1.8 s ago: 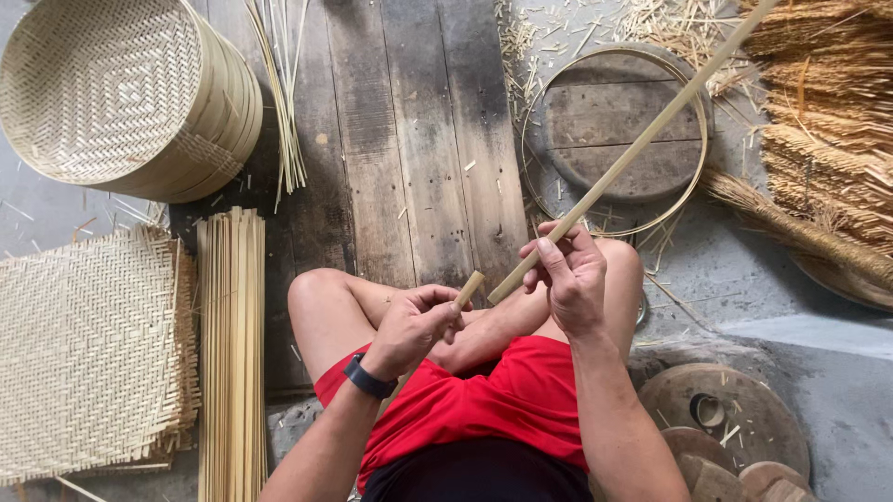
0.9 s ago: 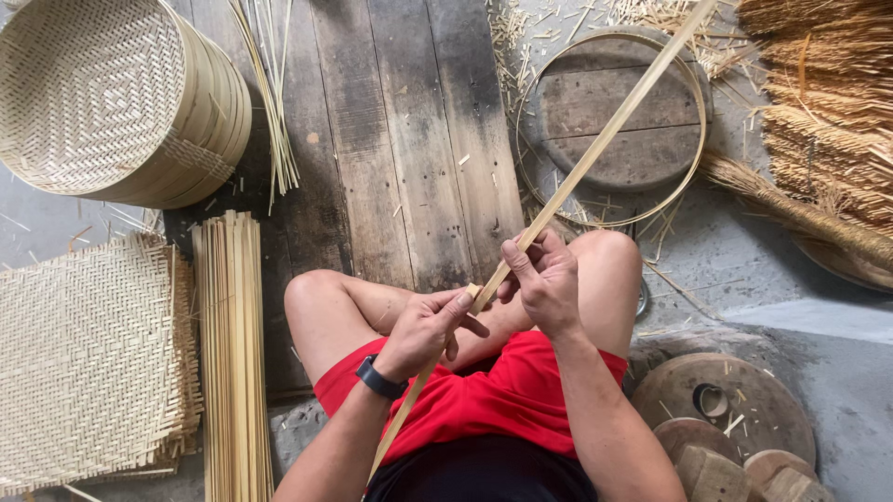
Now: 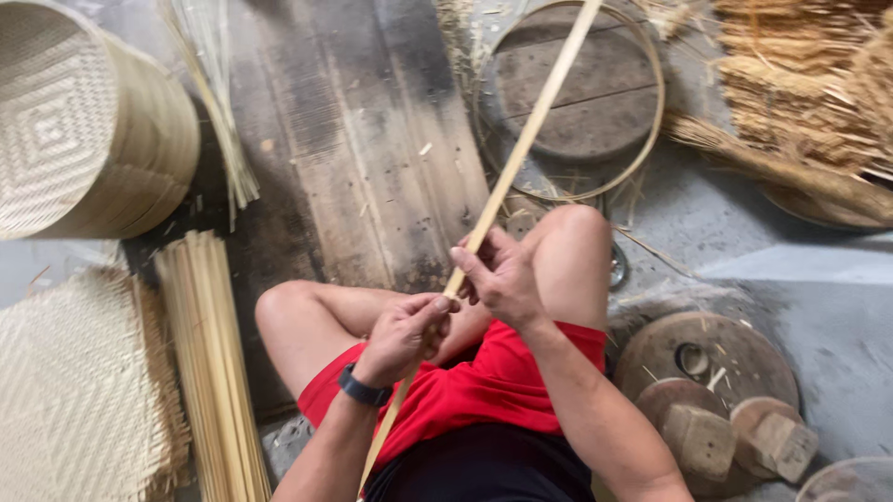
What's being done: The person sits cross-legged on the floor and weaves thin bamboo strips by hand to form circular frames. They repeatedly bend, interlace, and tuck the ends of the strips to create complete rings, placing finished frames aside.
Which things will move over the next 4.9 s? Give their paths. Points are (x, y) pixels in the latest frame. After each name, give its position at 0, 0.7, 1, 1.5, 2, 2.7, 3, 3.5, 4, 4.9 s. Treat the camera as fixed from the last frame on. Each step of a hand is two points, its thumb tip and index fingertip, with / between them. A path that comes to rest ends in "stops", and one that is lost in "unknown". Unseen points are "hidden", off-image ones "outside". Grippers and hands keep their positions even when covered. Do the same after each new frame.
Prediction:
long flat bamboo strip: (532, 131) (562, 50) outside (91, 39) (83, 57) (248, 70) (293, 62) (270, 67) (320, 55) (364, 58)
long flat bamboo strip: (386, 425) (418, 386) (313, 313) hidden hidden hidden hidden (294, 303) (320, 327) (360, 346)
thin bamboo binding strip: hidden hidden hidden hidden hidden (387, 154) (408, 139) (423, 150) (348, 189) (410, 209)
thin curved bamboo sliver: hidden hidden hidden hidden hidden (431, 182) (423, 158) stops
left hand: (439, 299)/(455, 310) (470, 261)/(477, 270) (351, 211)/(358, 216) (117, 220)/(136, 225) (118, 228)/(139, 228) (258, 241)/(278, 244) (297, 220)/(316, 225) (291, 199)/(309, 203) (329, 209)/(345, 214) (367, 225)/(384, 227)
right hand: (458, 254)/(463, 251) (433, 232)/(407, 263) (333, 199)/(349, 215) (157, 140)/(146, 133) (118, 221)/(101, 217) (413, 22)/(415, 23) (353, 164)/(354, 152) (339, 181)/(337, 173) (363, 185)/(359, 176) (420, 206)/(423, 205)

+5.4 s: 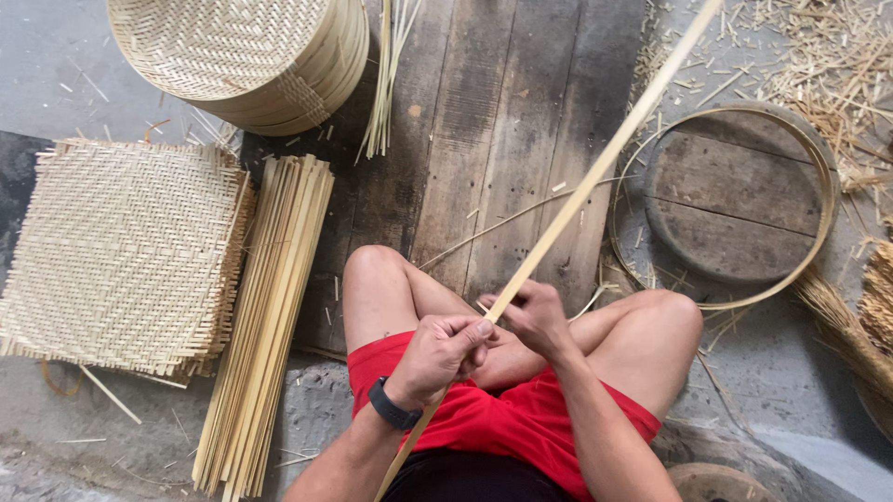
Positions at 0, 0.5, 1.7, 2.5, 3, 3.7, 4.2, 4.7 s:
long flat bamboo strip: (615, 145) (646, 159) (537, 138) (639, 124) (751, 245) (682, 165) (714, 180) (648, 165)
long flat bamboo strip: (403, 453) (336, 424) (238, 437) (435, 322) hidden hidden hidden hidden
thin bamboo binding strip: (583, 307) (474, 241) (363, 216) (522, 338) (427, 233) (505, 350) (439, 285) (515, 373)
left hand: (484, 323)/(495, 339) (497, 306)/(500, 301) (402, 291)/(407, 279) (457, 305)/(463, 322) (502, 375)/(512, 387) (479, 328)/(488, 339) (489, 350)/(506, 345) (481, 334)/(488, 346)
right hand: (475, 292)/(484, 293) (519, 301)/(524, 276) (699, 214)/(758, 164) (513, 330)/(498, 337) (467, 272)/(447, 287) (525, 340)/(517, 352) (488, 352)/(481, 348) (522, 361)/(515, 366)

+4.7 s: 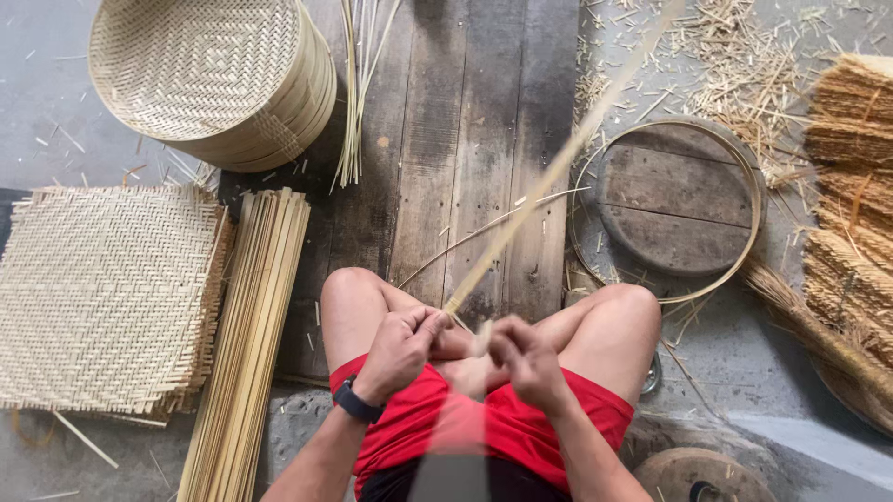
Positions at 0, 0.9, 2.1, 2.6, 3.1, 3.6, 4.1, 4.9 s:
long flat bamboo strip: (572, 148) (632, 173) (583, 167) (656, 189) (587, 177) (534, 107) (253, 123) (598, 319)
long flat bamboo strip: hidden hidden hidden hidden hidden (386, 238) outside (162, 297)
thin bamboo binding strip: (477, 346) (392, 328) (429, 283) (430, 221) (470, 330) (411, 245) (449, 223) (500, 193)
left hand: (445, 314)/(453, 326) (464, 342)/(473, 340) (455, 323)/(463, 335) (474, 353)/(490, 352) (461, 331)/(469, 316) (407, 232)/(413, 229) outside/(54, 176) (412, 326)/(411, 316)
right hand: (482, 332)/(475, 336) (450, 358)/(448, 350) (480, 361)/(483, 365) (464, 296)/(455, 315) (484, 355)/(481, 352) (494, 320)/(472, 319) (452, 333)/(440, 330) (432, 294)/(442, 291)

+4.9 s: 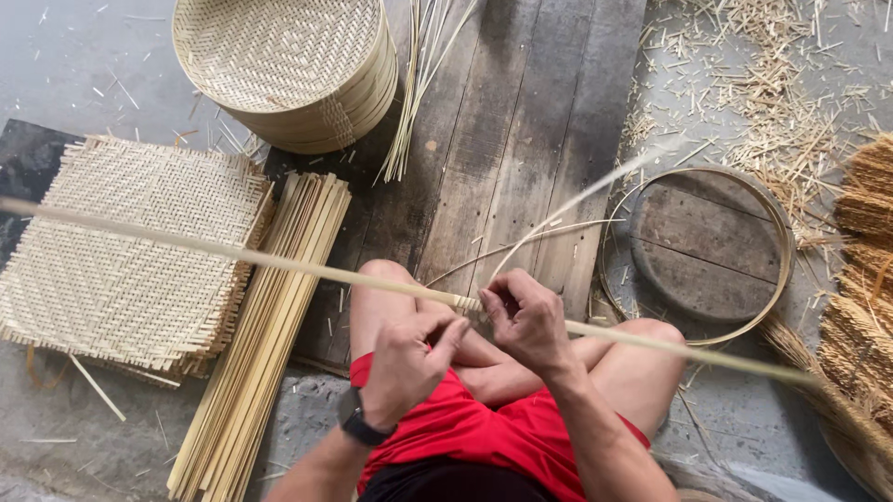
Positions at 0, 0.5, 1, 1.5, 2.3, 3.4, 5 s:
long flat bamboo strip: (649, 342) (683, 248) (734, 193) (733, 214) (735, 271) (752, 245) (717, 343)
long flat bamboo strip: (230, 252) (301, 372) (348, 390) (351, 387) (310, 371) (353, 409) (320, 306)
thin bamboo binding strip: (565, 206) (512, 231) (465, 252) (453, 258) (540, 426) (533, 290) (784, 356)
left hand: (460, 321)/(459, 311) (491, 307)/(498, 307) (511, 309)/(496, 319) (512, 309)/(493, 324) (503, 317)/(504, 311) (504, 335)/(504, 325) (409, 316)/(375, 284)
right hand: (481, 293)/(491, 293) (516, 310)/(518, 304) (513, 316)/(515, 318) (505, 330)/(505, 324) (511, 356)/(524, 378) (532, 268)/(537, 277) (883, 335)/outside

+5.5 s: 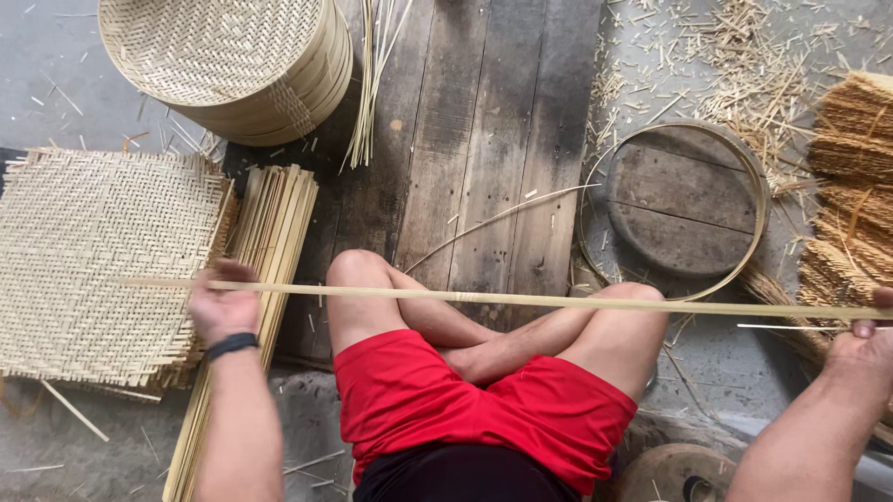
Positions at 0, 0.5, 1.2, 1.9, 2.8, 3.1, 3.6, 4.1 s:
long flat bamboo strip: (677, 307) (715, 290) (619, 325) (615, 329) (595, 316) (633, 285) (694, 263) (617, 125)
long flat bamboo strip: (286, 289) (274, 276) (355, 321) (353, 323) (378, 380) (394, 384) (454, 333) (478, 268)
thin bamboo binding strip: (770, 281) (780, 249) (659, 278) (541, 333) (550, 303) (548, 297) (545, 290) (543, 283)
left hand: (178, 245)/(200, 233) (142, 132)/(174, 148) (497, 265)/(490, 277) (507, 294)/(494, 319) (473, 316)/(485, 338) (465, 312)/(481, 330) (446, 319)/(456, 335) (489, 287)/(503, 284)

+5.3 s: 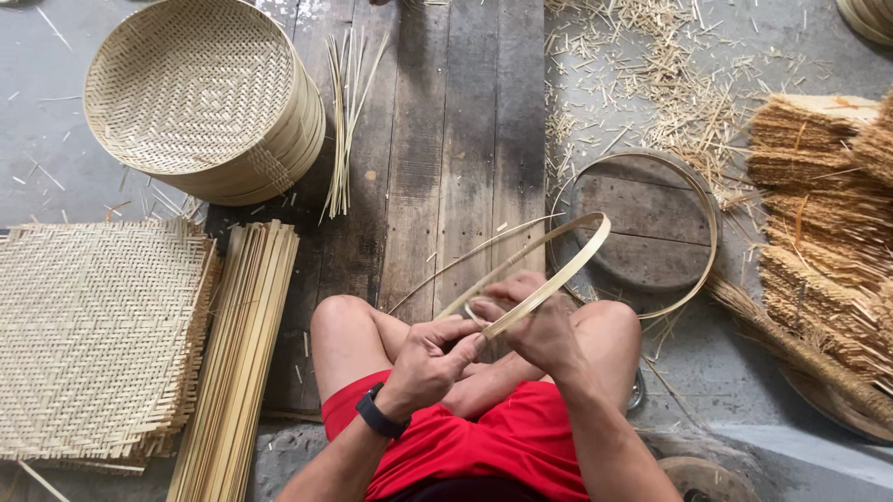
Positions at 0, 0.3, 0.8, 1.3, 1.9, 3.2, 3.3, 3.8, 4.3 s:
long flat bamboo strip: (604, 223) (584, 206) (633, 217) (566, 174) (664, 226) (656, 230) (585, 174) (605, 153) (567, 167)
long flat bamboo strip: (444, 314) (386, 318) (454, 295) (373, 290) (475, 354) (484, 335) (391, 302) (442, 283) (391, 286)
thin bamboo binding strip: (472, 308) (369, 271) (539, 263) (367, 304) (462, 279) (482, 277) (421, 272) (476, 312) (409, 277)
left hand: (476, 339)/(488, 329) (480, 318)/(488, 309) (488, 331)/(497, 330) (466, 310)/(473, 295) (498, 346)/(504, 347) (492, 337)/(504, 328) (473, 321)/(482, 306) (454, 312)/(463, 315) (449, 323)/(458, 311)
right hand: (490, 310)/(497, 293) (489, 303)/(493, 284) (496, 266)/(494, 274) (480, 306)/(475, 285) (482, 282)/(473, 299) (473, 295)/(464, 295) (475, 320)/(468, 302) (489, 304)/(484, 310) (473, 320)/(471, 311)

